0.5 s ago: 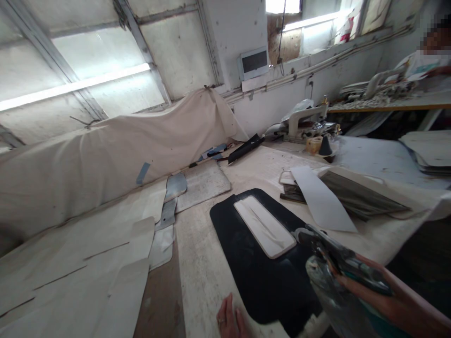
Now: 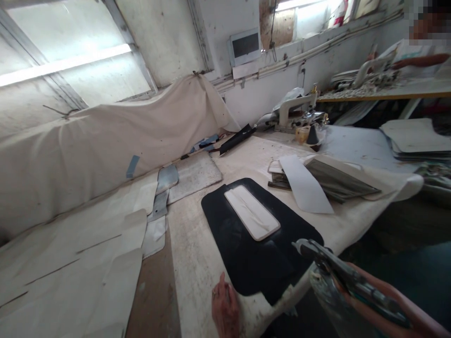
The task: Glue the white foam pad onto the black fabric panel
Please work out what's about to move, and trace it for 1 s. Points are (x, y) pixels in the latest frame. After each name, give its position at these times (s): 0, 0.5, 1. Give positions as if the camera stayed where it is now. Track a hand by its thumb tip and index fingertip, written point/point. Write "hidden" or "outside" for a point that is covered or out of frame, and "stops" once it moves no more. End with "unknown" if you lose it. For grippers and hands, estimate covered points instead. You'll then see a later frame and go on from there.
metal glue spray gun: hidden (334, 301) (343, 309)
left hand: (227, 288)/(223, 274) (231, 290)/(227, 276) (237, 289)/(235, 274)

